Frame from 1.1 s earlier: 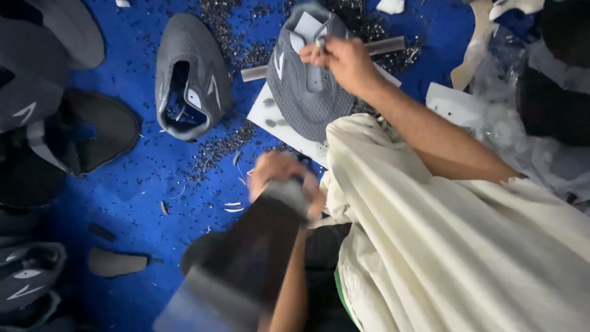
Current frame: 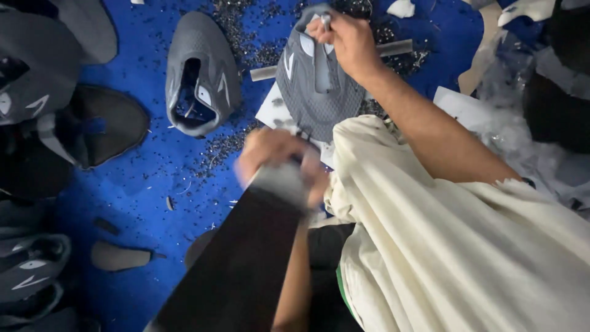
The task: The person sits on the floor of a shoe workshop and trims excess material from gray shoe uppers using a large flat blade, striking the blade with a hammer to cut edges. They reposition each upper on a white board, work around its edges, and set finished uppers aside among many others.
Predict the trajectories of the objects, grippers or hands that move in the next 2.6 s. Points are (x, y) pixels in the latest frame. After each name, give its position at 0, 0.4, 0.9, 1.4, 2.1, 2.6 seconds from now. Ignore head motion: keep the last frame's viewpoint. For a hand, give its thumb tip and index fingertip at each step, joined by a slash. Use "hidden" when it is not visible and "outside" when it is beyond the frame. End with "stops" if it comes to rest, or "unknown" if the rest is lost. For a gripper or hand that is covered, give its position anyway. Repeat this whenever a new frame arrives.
flat metal striking bar with taped handle: (238, 258) (277, 128) (225, 277) (238, 248) (274, 118) (282, 111)
thin metal hole punch: (325, 22) (326, 28) (303, 72) (302, 56) (309, 37) (310, 39)
left hand: (312, 156)/(280, 154) (312, 173)/(292, 171) (306, 189)/(274, 182) (306, 169)/(290, 173) (309, 163)/(288, 158) (310, 157)/(290, 153)
right hand: (324, 28)/(321, 30) (321, 16)/(316, 22) (304, 77)/(296, 77) (304, 63)/(299, 66) (301, 44)/(299, 45) (308, 45)/(300, 40)

